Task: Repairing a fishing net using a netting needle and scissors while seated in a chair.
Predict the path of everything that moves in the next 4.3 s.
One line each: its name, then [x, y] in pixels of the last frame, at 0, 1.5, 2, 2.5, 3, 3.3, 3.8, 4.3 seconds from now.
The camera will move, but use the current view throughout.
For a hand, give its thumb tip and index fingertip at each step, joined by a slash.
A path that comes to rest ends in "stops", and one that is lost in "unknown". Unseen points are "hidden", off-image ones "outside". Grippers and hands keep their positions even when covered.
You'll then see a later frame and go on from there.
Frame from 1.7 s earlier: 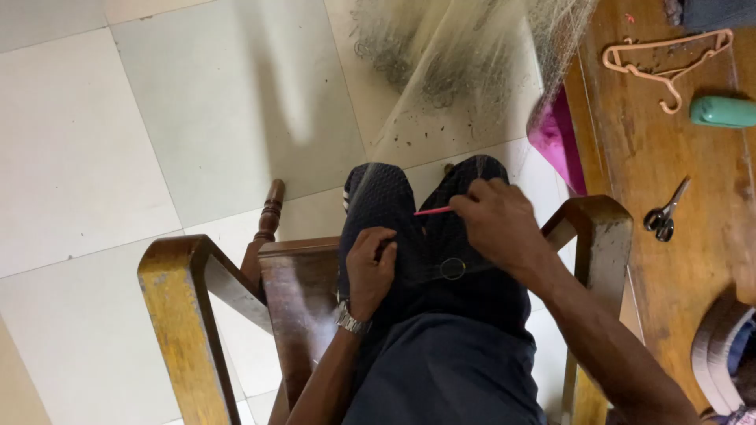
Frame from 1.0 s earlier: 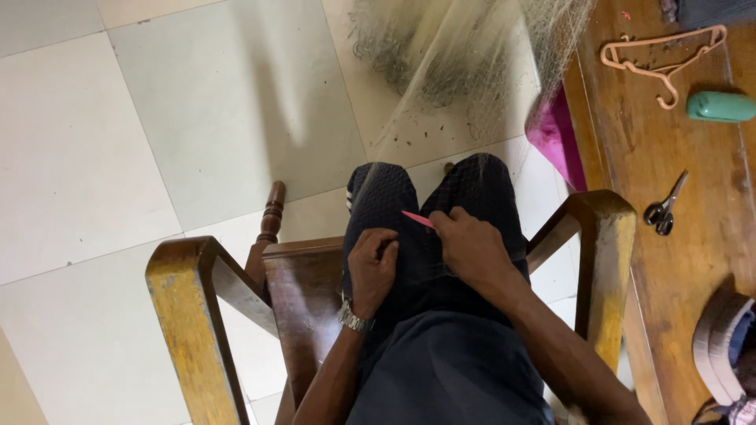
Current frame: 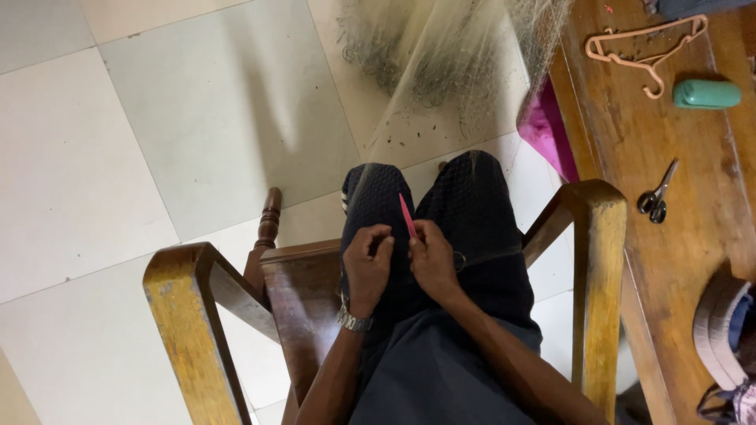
pink netting needle: [409, 221] [404, 150] [467, 43] [420, 53] [361, 58] [321, 75] [228, 156] [344, 121]
translucent fishing net: [442, 71] [485, 59] [449, 72] [462, 57] [464, 56] [459, 58] [455, 42] [456, 40]
left hand: [389, 235]/[389, 229] [418, 145]/[429, 146] [396, 229]/[400, 222] [399, 218]/[398, 205] [395, 211]/[398, 202] [401, 211]/[401, 205] [405, 207]/[405, 215] [398, 218]/[399, 218]
right hand: [416, 238]/[409, 227] [411, 175]/[406, 144] [453, 49]/[440, 68] [416, 78]/[405, 87] [370, 86]/[359, 78] [355, 94]/[336, 100] [271, 164]/[254, 159] [390, 111]/[382, 110]

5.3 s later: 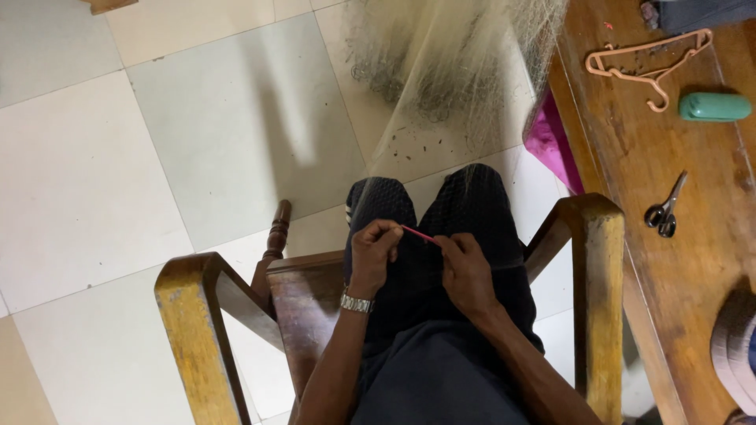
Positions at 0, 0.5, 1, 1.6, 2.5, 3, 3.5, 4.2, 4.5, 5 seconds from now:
pink netting needle: [423, 236] [380, 210] [374, 199] [422, 227] [394, 256] [240, 361] [193, 351] [202, 276] [186, 257] [195, 284]
translucent fishing net: [451, 77] [449, 80] [439, 82] stops
left hand: [402, 231]/[400, 232] [397, 232]/[401, 239] [399, 230]/[401, 231] [404, 230]/[405, 230] [406, 231]/[405, 230] [399, 234]/[402, 236] [394, 238]/[397, 235] [412, 253]/[414, 243] [421, 258]/[422, 250] [416, 255]/[419, 246]
right hand: [444, 250]/[435, 237] [391, 218]/[393, 211] [376, 205]/[368, 195] [446, 222]/[434, 226] [402, 249]/[389, 237] [270, 338]/[265, 345] [225, 344]/[213, 334] [229, 272]/[214, 266] [216, 255]/[203, 248] [226, 275]/[211, 267]

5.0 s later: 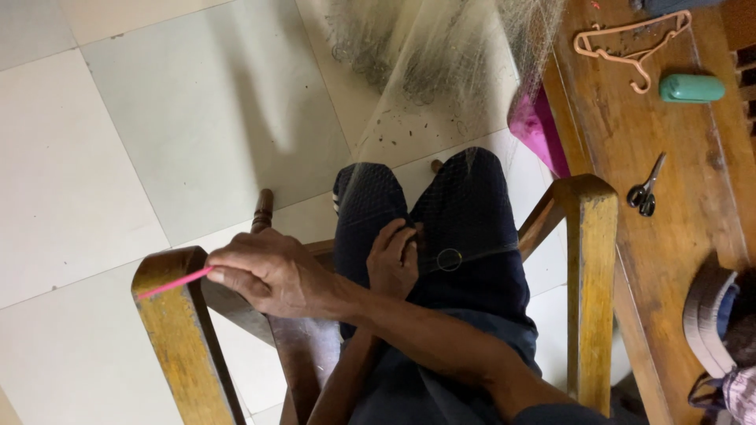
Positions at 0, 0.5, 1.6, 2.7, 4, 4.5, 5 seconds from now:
pink netting needle: [181, 281] [169, 284] [410, 207] [393, 208] [440, 201] [421, 306] [423, 207]
translucent fishing net: [433, 65] [436, 67] [454, 64] [446, 67] [455, 66] [457, 60] [445, 60]
left hand: [410, 241]/[413, 232] [405, 238]/[406, 229] [386, 215]/[389, 208] [392, 220]/[386, 233] [389, 226]/[392, 215] [397, 221]/[396, 212] [384, 202]/[385, 201]
right hand: [216, 270]/[198, 262] [212, 272]/[191, 266] [411, 208]/[410, 192] [411, 202]/[409, 204] [448, 213]/[437, 213] [438, 304]/[417, 294] [447, 204]/[438, 205]

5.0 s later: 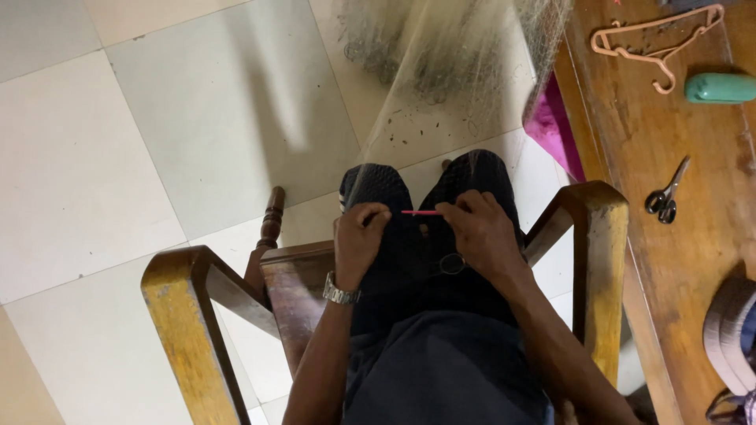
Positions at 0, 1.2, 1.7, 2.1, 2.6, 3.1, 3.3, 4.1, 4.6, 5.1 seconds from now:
pink netting needle: [424, 213] [376, 216] [316, 223] [281, 246] [416, 55] [430, 182] [431, 193] [397, 206] [418, 199] [382, 204]
translucent fishing net: [446, 66] [445, 68] [446, 70] [446, 70] [403, 66] [458, 61] [465, 63] [445, 72] [454, 69] [455, 69]
left hand: [386, 207]/[387, 206] [387, 219]/[384, 209] [292, 223]/[304, 219] [291, 243]/[301, 236] [413, 250]/[411, 236] [417, 243]/[414, 236] [419, 243]/[417, 238] [410, 245]/[411, 243] stops
right hand: [448, 210]/[439, 211] [403, 212]/[394, 208] [445, 198]/[438, 192] [321, 249]/[303, 225] [413, 30]/[399, 38] [469, 177]/[447, 173] [455, 182]/[452, 192] [413, 181]/[411, 200] [438, 185]/[440, 193] [403, 196]/[395, 198]

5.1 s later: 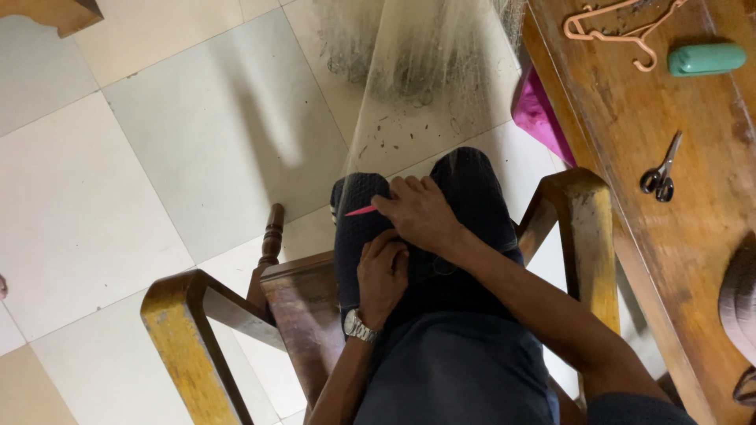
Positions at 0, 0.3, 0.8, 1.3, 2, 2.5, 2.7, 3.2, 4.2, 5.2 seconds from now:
pink netting needle: [365, 210] [360, 207] [312, 241] [182, 302] [186, 304] [184, 317] [190, 334] [342, 160] [396, 224] [344, 205]
translucent fishing net: [418, 73] [414, 70] [411, 69] [407, 71] [413, 69] [413, 56] [413, 53] [410, 57] stops
left hand: [404, 248]/[405, 247] [405, 249]/[405, 248] [404, 250]/[404, 252] [387, 237]/[390, 238] [378, 218]/[380, 212] [377, 216]/[381, 212] [374, 215]/[380, 215] [378, 214]/[381, 218] [379, 221]/[377, 224] [374, 228]/[377, 229]
right hand: [384, 200]/[377, 202] [390, 202]/[372, 201] [337, 228]/[345, 208] [230, 284]/[203, 284] [230, 287]/[211, 289] [226, 297]/[208, 304] [229, 308]/[216, 313] [377, 163]/[376, 162] [428, 231]/[413, 221] [359, 217]/[364, 210]

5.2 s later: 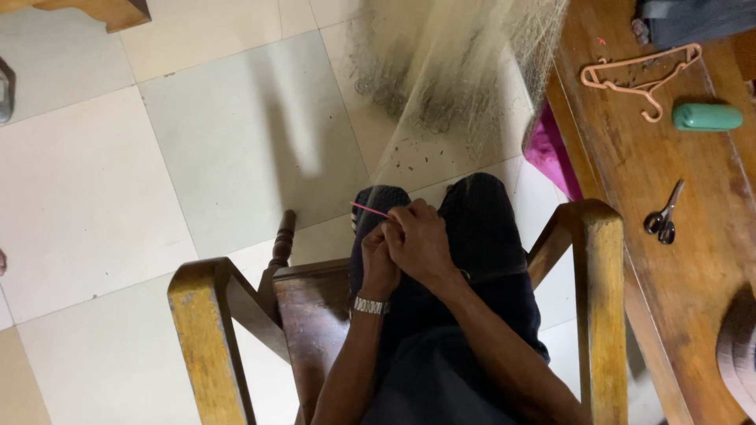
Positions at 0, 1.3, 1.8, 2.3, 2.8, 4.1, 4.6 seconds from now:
pink netting needle: [373, 210] [252, 330] [261, 340] [283, 364] [285, 388] [212, 317] [419, 223]
left hand: [396, 237]/[399, 238] [401, 246]/[403, 243] [404, 250]/[401, 250] [398, 249]/[396, 241] [400, 252]/[400, 245] [399, 231]/[404, 232] [395, 225]/[406, 231]
right hand: [387, 222]/[391, 217] [276, 332]/[269, 332] [281, 343]/[278, 346] [306, 364]/[308, 369] [310, 382]/[306, 389] [259, 323]/[247, 323] [447, 216]/[439, 218]

